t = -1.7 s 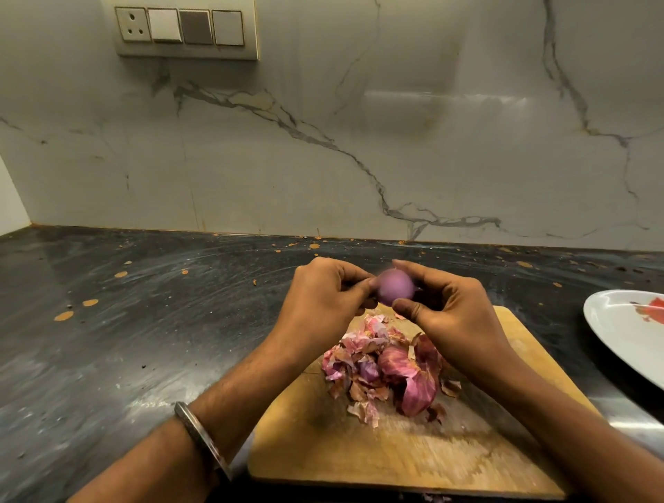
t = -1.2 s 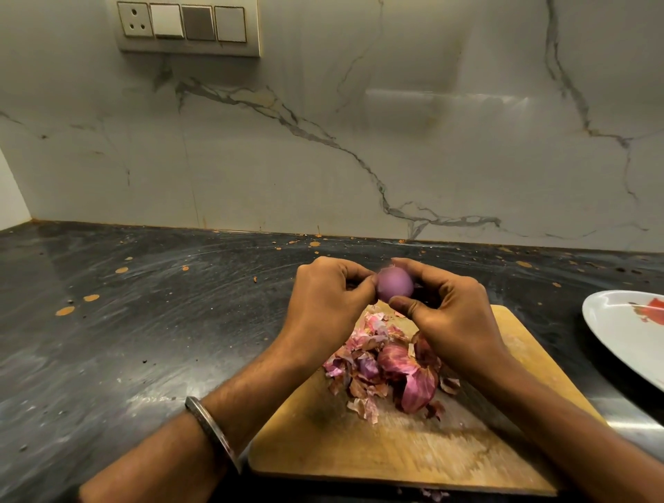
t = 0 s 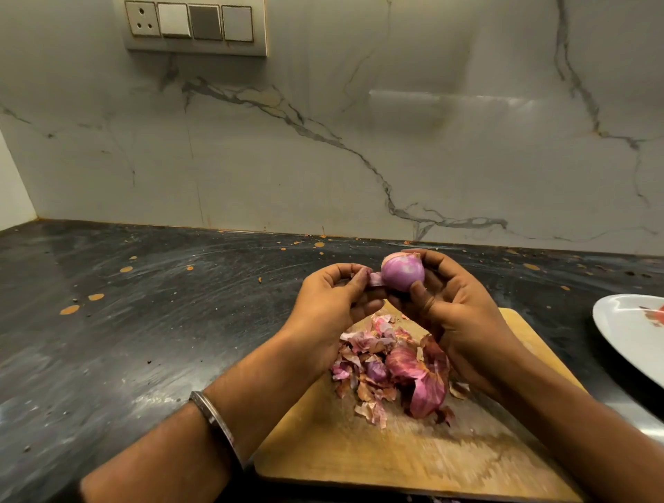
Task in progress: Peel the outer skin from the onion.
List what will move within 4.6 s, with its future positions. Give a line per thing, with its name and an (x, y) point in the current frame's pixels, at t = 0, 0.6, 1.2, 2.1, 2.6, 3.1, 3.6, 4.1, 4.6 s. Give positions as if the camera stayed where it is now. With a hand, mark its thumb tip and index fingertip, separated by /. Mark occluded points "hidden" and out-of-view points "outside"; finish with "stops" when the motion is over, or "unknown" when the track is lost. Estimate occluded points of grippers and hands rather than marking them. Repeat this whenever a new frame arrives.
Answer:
left hand: (367, 274)/(374, 270) (378, 271)/(385, 309) (382, 270)/(392, 254) (386, 276)/(383, 267) (395, 276)/(387, 267) (388, 276)/(388, 276) (382, 270)/(384, 264) (389, 274)/(389, 269) (391, 280)/(385, 271)
right hand: (410, 290)/(403, 258) (415, 283)/(403, 249) (421, 279)/(399, 258) (417, 275)/(394, 260) (423, 273)/(400, 255) (422, 273)/(398, 255) (413, 283)/(406, 255) (421, 279)/(404, 255) (411, 285)/(401, 252)

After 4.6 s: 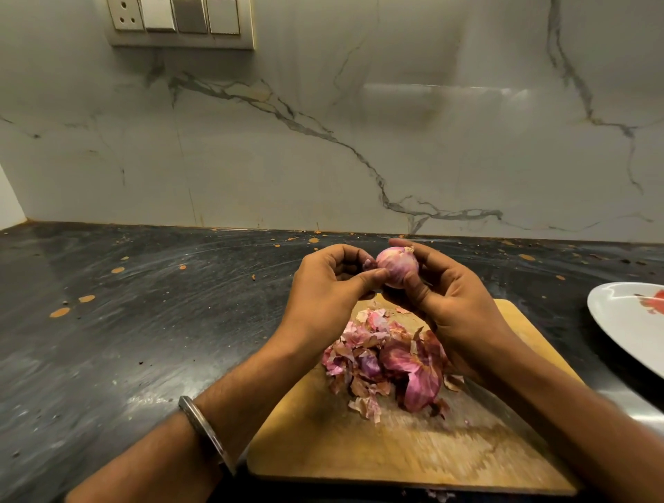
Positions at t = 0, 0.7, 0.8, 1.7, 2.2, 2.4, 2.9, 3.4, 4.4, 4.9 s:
small red onion: (397, 267) (401, 266) (403, 267) (399, 267) (394, 276) (398, 274) (417, 260) (411, 264) (400, 275) (392, 264)
left hand: (384, 274)/(377, 265) (379, 268)/(379, 255) (380, 270)/(380, 253) (381, 265)/(381, 249) (384, 279)/(381, 273) (386, 277)/(386, 264) (390, 301)/(402, 301) (395, 276)/(385, 248) (378, 270)/(387, 256) (387, 275)/(389, 244)
right hand: (403, 278)/(393, 245) (400, 281)/(400, 248) (400, 281)/(398, 246) (404, 279)/(397, 245) (397, 281)/(386, 250) (401, 278)/(388, 251) (435, 249)/(405, 254) (427, 257)/(409, 246) (392, 306)/(399, 256) (408, 270)/(398, 236)

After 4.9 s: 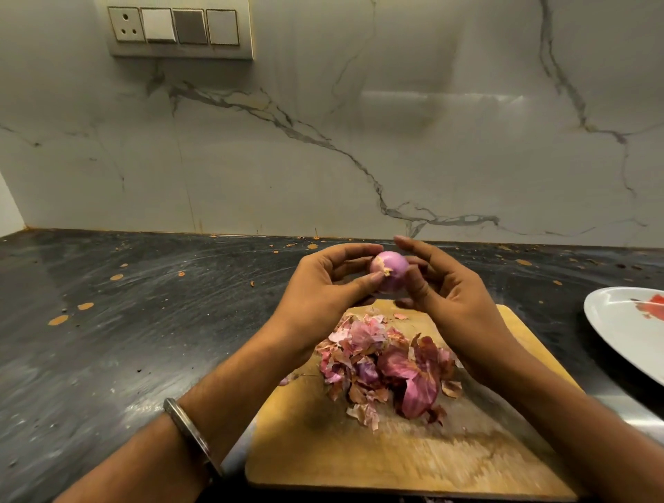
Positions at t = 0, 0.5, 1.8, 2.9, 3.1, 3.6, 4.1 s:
small red onion: (389, 271) (399, 276) (399, 277) (400, 282) (400, 284) (404, 280) (397, 278)
left hand: (384, 282)/(386, 251) (379, 278)/(382, 259) (377, 273)/(376, 263) (382, 280)/(386, 267) (381, 280)/(386, 269) (383, 275)/(388, 270) (374, 270)/(378, 256)
right hand: (404, 277)/(395, 243) (404, 286)/(397, 259) (417, 261)/(386, 269) (401, 281)/(393, 267) (398, 282)/(392, 272) (399, 284)/(398, 267) (395, 287)/(392, 262)

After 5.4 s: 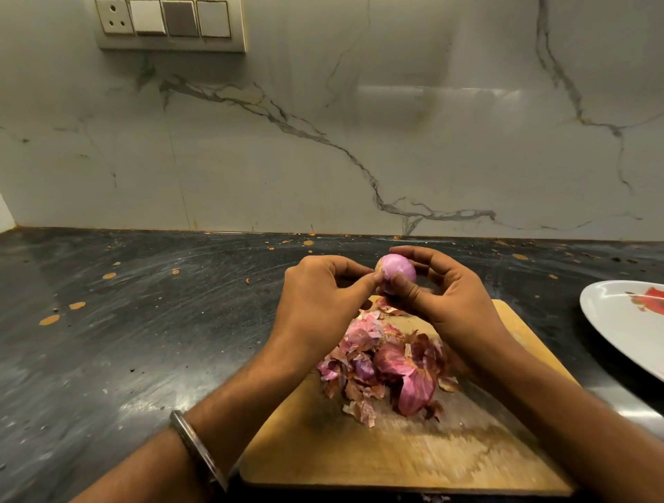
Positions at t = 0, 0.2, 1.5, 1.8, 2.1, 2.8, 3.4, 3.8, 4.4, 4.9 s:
left hand: (379, 274)/(378, 273) (378, 279)/(384, 280) (374, 281)/(378, 283) (373, 281)/(376, 284) (369, 273)/(381, 279) (336, 269)/(344, 283) (336, 255)/(350, 261) (351, 253)/(351, 289) (372, 280)/(380, 284) (380, 274)/(386, 299)
right hand: (393, 283)/(392, 254) (390, 290)/(392, 255) (382, 296)/(391, 256) (382, 296)/(389, 256) (396, 284)/(398, 250) (416, 262)/(392, 248) (431, 253)/(392, 254) (403, 268)/(386, 257) (406, 267)/(387, 256) (404, 272)/(396, 246)

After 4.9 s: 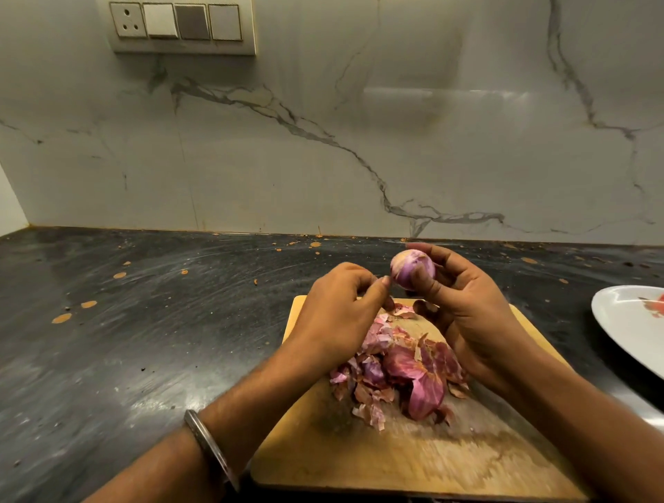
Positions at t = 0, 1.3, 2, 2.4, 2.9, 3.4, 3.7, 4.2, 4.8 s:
small red onion: (412, 269) (404, 278) (401, 276) (406, 268) stops
left hand: (390, 276)/(396, 302) (381, 271)/(391, 262) (366, 270)/(372, 267) (355, 272)/(373, 267) (381, 273)/(389, 266) (379, 278)/(389, 268) (370, 275)/(382, 268) (373, 270)/(381, 263) (386, 273)/(388, 250)
right hand: (415, 275)/(407, 249) (389, 307)/(400, 250) (398, 300)/(398, 256) (419, 268)/(400, 246) (418, 270)/(399, 248) (400, 287)/(398, 246) (410, 281)/(395, 249) (409, 282)/(401, 253) (407, 293)/(402, 246)

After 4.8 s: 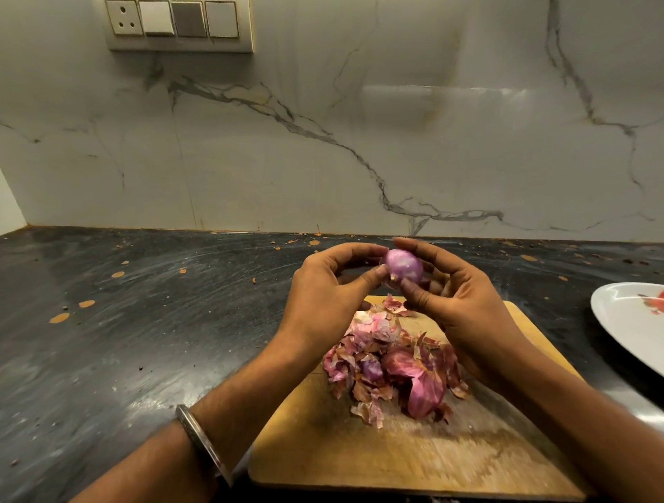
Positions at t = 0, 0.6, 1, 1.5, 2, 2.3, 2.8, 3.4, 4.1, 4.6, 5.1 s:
small red onion: (404, 268) (399, 270) (405, 269) (405, 279) (404, 281) (403, 277) (406, 272) (404, 283) (405, 273) (403, 278) (392, 288)
left hand: (384, 270)/(386, 247) (383, 273)/(387, 248) (387, 263)/(392, 248) (390, 272)/(393, 259) (389, 273)/(387, 271) (380, 270)/(382, 271) (385, 276)/(385, 261) (392, 277)/(388, 278) (360, 263)/(363, 291) (386, 276)/(386, 259) (380, 266)/(381, 269)
right hand: (405, 290)/(399, 243) (411, 275)/(399, 254) (416, 264)/(400, 246) (410, 272)/(398, 261) (402, 282)/(397, 264) (399, 287)/(397, 258) (406, 282)/(405, 250) (399, 293)/(398, 261) (406, 287)/(405, 256) (419, 267)/(396, 262) (404, 274)/(383, 266)

